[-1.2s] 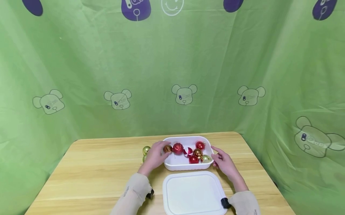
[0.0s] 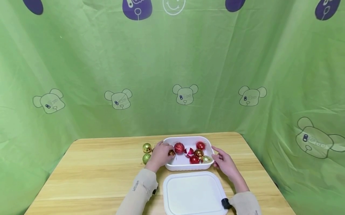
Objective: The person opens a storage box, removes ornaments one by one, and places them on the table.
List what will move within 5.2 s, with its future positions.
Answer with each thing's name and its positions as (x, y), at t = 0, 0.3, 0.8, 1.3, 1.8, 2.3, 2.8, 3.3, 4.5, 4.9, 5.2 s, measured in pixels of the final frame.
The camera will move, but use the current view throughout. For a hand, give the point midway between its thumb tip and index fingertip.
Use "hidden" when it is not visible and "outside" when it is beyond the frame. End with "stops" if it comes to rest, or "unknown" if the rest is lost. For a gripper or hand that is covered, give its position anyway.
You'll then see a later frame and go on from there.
shiny bronze ball ornament: (171, 153) (173, 151) (175, 149) (169, 148) (156, 149) (142, 150) (138, 154) (138, 156) (138, 159) (140, 155) (140, 153)
left hand: (183, 152) (184, 150) (186, 148) (179, 147) (166, 147) (153, 149) (148, 152) (149, 154) (149, 157) (147, 156) (147, 152)

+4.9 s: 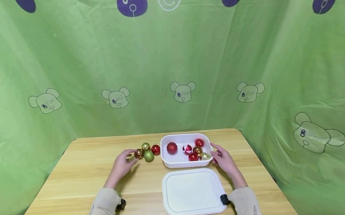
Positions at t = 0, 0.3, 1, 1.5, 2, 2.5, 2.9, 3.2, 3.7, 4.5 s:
ribbed red ball ornament: (172, 148) (172, 148) (172, 148) (172, 148) (174, 151) (175, 151) (174, 147) (169, 146) (152, 145) (126, 147)
left hand: (146, 154) (146, 151) (165, 146) (183, 146) (185, 148) (186, 148) (185, 145) (180, 145) (163, 143) (137, 146)

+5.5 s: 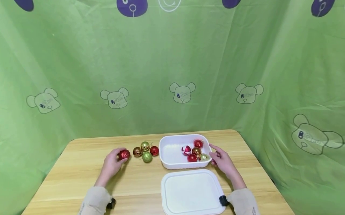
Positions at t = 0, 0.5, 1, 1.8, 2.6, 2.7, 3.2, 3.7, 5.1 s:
left hand: (135, 153) (136, 153) (136, 153) (141, 148) (181, 146) (186, 146) (194, 150) stops

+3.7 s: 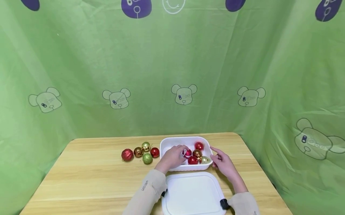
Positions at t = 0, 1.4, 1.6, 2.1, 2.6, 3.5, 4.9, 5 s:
red and white ball ornament: (187, 153) (187, 157) (187, 157) (186, 158) (185, 152) (157, 153) (152, 165) (152, 165)
left hand: (195, 153) (195, 154) (195, 154) (197, 158) (196, 152) (167, 154) (163, 165) (163, 165)

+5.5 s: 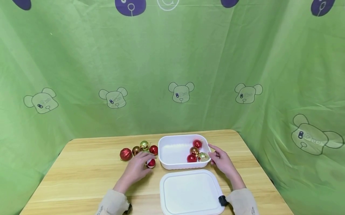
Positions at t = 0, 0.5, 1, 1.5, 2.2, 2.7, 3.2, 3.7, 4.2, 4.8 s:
shiny red ball ornament: (191, 158) (191, 158) (191, 158) (192, 159) (193, 158) (190, 154) (166, 152) (141, 155) (138, 161) (139, 164)
left hand: (164, 162) (187, 155) (199, 154) (201, 157) (202, 157) (200, 151) (177, 150) (152, 154) (149, 159) (150, 161)

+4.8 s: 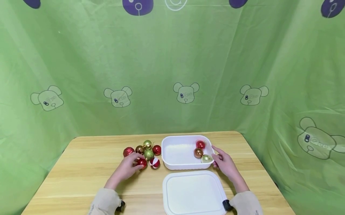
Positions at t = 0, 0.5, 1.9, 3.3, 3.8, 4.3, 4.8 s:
shiny bronze ball ornament: (198, 153) (198, 153) (199, 154) (195, 155) (194, 151) (193, 150) (185, 145)
left hand: (153, 161) (152, 159) (209, 154) (206, 155) (206, 151) (205, 149) (198, 144)

